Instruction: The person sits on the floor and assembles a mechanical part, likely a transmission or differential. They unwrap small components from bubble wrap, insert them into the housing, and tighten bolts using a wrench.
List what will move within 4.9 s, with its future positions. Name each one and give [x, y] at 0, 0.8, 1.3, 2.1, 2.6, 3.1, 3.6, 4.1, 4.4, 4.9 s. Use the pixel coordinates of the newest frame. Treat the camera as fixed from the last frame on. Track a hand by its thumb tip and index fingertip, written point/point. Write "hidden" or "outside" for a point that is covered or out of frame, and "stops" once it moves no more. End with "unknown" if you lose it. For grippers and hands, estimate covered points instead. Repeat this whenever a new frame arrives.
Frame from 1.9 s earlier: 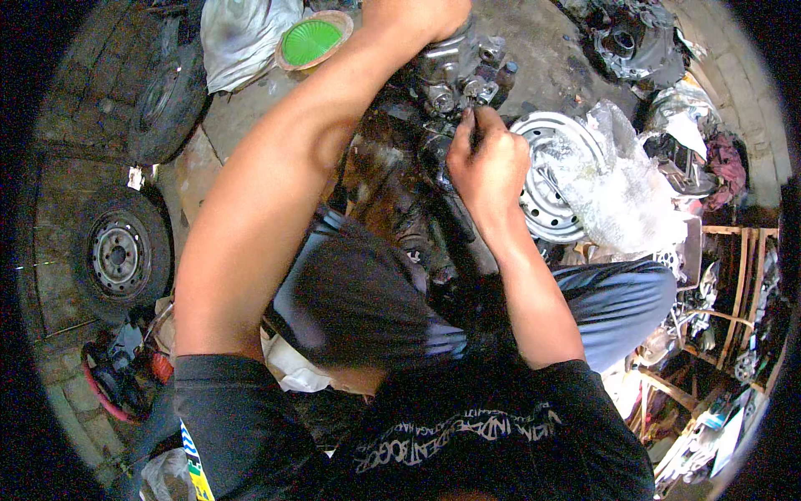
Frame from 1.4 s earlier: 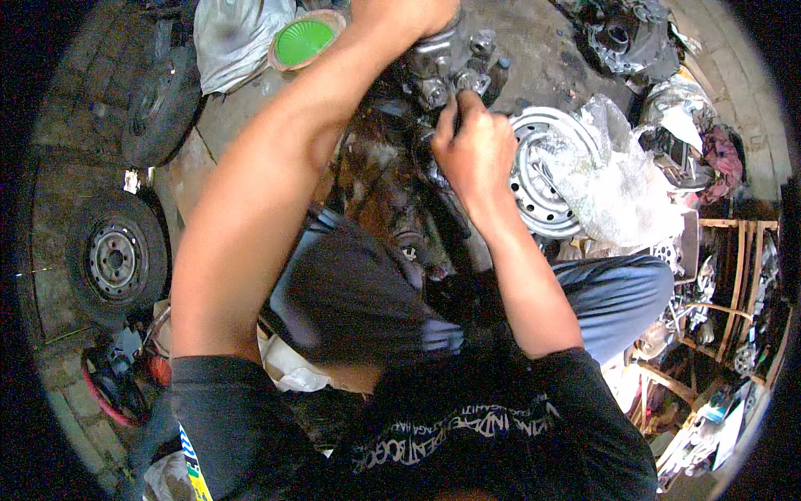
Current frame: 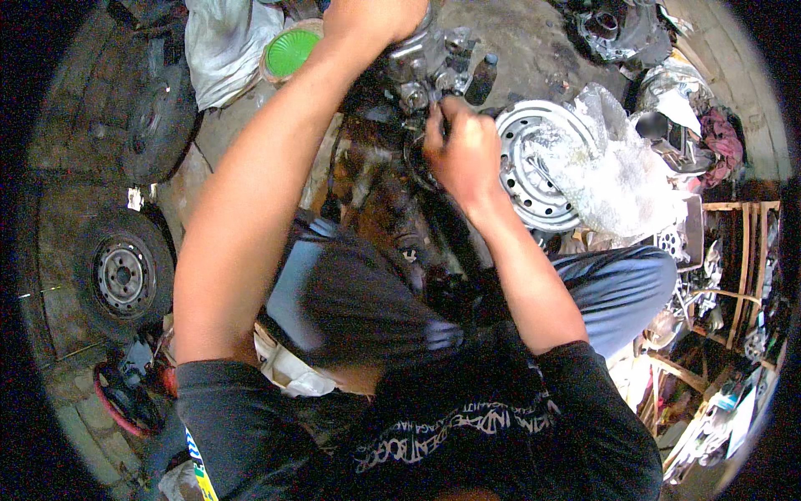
gray cast metal housing: [416, 65] [400, 60] [396, 60] [396, 63] [396, 59] [395, 61] [401, 60] stops
thin metal hand tool: [442, 115] [445, 136] [428, 125] [421, 121] [414, 117] [426, 125] [421, 127] [415, 117] [418, 117] [422, 119]
right hand: [438, 109]/[445, 118] [430, 139]/[449, 122] [422, 120]/[429, 123] [417, 121]/[425, 121] [409, 112]/[415, 110] [422, 126]/[428, 118] [416, 123]/[422, 119] [410, 117]/[416, 114] [412, 113]/[419, 113] [414, 113]/[422, 116]

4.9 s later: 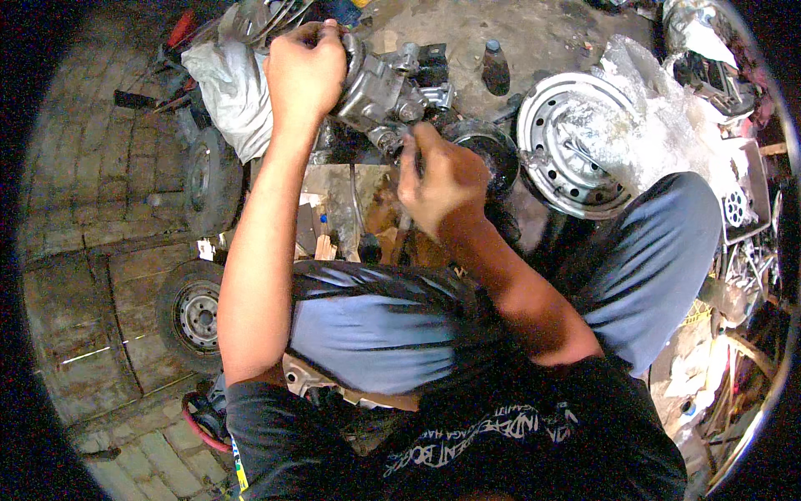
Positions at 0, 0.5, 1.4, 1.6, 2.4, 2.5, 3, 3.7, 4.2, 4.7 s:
gray cast metal housing: [377, 91] [379, 94] [379, 90] [376, 90] [391, 93] [395, 92] [395, 89] [395, 91] [399, 89] [404, 86]
thin metal hand tool: [414, 150] [418, 153] [417, 152] [424, 149] [434, 117] [430, 130] [436, 116] [462, 120] [451, 97] [453, 112]
left hand: [333, 22]/[328, 30] [332, 22]/[327, 28] [336, 22]/[330, 28] [334, 23]/[329, 28] [342, 26]/[338, 27] [345, 26]/[339, 31] [345, 27]/[337, 37] [346, 32]/[339, 43] [348, 30]/[347, 38] [352, 28]/[353, 36]
right hand: [404, 147]/[414, 147] [407, 148]/[419, 150] [407, 152]/[418, 147] [417, 148]/[431, 148] [415, 117]/[431, 116] [419, 132]/[433, 130] [419, 110]/[433, 112] [448, 116]/[455, 120] [437, 97]/[453, 97] [437, 106]/[447, 102]

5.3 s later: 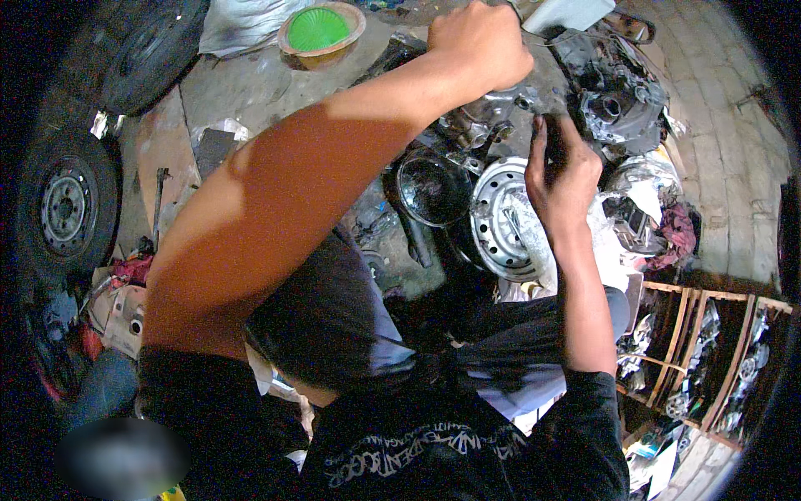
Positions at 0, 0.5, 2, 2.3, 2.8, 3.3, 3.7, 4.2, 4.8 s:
thin metal hand tool: [548, 132] [622, 153] [647, 171] [597, 139] [532, 145] [516, 153] [529, 143] [518, 147] [517, 150]
left hand: [509, 42]/[490, 42] [514, 40]/[489, 33] [493, 36]/[467, 32] [509, 41]/[490, 34] [516, 54]/[498, 38] [516, 55]/[494, 49] [518, 54]/[495, 47] [520, 56]/[490, 46] [516, 51]/[486, 43]
right hand: [536, 127]/[542, 130] [620, 150]/[630, 133] [644, 171]/[643, 165] [587, 136]/[588, 126] [524, 146]/[533, 139] [513, 152]/[520, 148] [518, 141]/[531, 137] [514, 149]/[527, 145] [508, 151]/[523, 145]

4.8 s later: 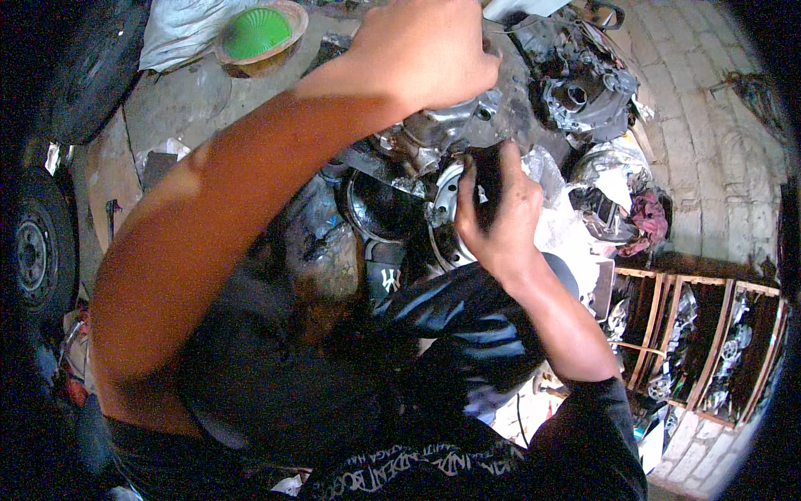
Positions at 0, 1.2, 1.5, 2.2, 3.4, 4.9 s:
gray cast metal housing: [448, 123] [432, 110] [431, 107] [431, 107] [435, 103] [420, 93]
thin metal hand tool: [477, 170] [447, 191] [443, 171] [429, 176] [440, 166] [436, 155]
left hand: [476, 52]/[438, 42] [472, 42]/[453, 24] [470, 37]/[447, 28] [467, 40]/[447, 28] [475, 37]/[452, 21] [459, 24]/[440, 15]
right hand: [465, 172]/[484, 165] [441, 180]/[453, 180] [437, 160]/[454, 156] [427, 156]/[445, 160] [434, 153]/[451, 152] [432, 152]/[444, 154]

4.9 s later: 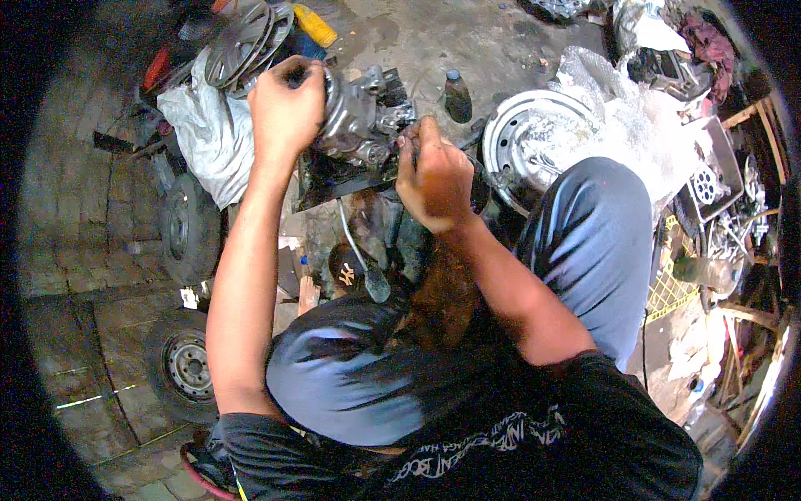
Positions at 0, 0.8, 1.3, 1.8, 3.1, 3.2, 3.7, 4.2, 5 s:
thin metal hand tool: [412, 142] [389, 150] [396, 150] [391, 143] [417, 149] [419, 151] [405, 151] stops
right hand: [407, 142]/[418, 136] [385, 147]/[393, 149] [389, 144]/[398, 148] [387, 137]/[396, 143] [410, 141]/[420, 143] [409, 148]/[419, 145] [391, 150]/[401, 145] [389, 157]/[401, 149] [392, 150]/[401, 147]

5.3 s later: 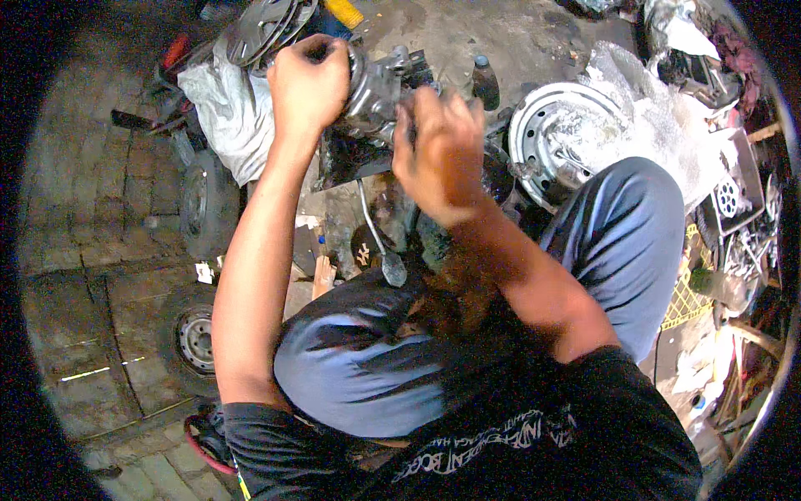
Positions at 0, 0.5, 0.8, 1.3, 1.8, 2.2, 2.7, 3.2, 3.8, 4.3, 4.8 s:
gray cast metal housing: [372, 96] [382, 97] [385, 97] [386, 99] [382, 103] [379, 107] stops
thin metal hand tool: [409, 123] [423, 112] [430, 81] [426, 92] [416, 90] [423, 94] [423, 105] [422, 112] [425, 98] [451, 133] [433, 154]
left hand: [337, 40]/[330, 41] [343, 39]/[332, 41] [351, 41]/[344, 42] [351, 42]/[344, 41] [345, 43]/[339, 42] [347, 45]/[339, 47] [347, 48]/[339, 47] [343, 53]/[341, 53] [345, 51]/[340, 52] stops
right hand: [404, 117]/[414, 107] [411, 110]/[423, 103] [421, 80]/[427, 79] [415, 96]/[421, 90] [406, 88]/[420, 90] [411, 99]/[420, 94] [410, 100]/[419, 102] [406, 105]/[420, 110] [411, 109]/[420, 103] [434, 120]/[447, 123] [424, 146]/[434, 148]

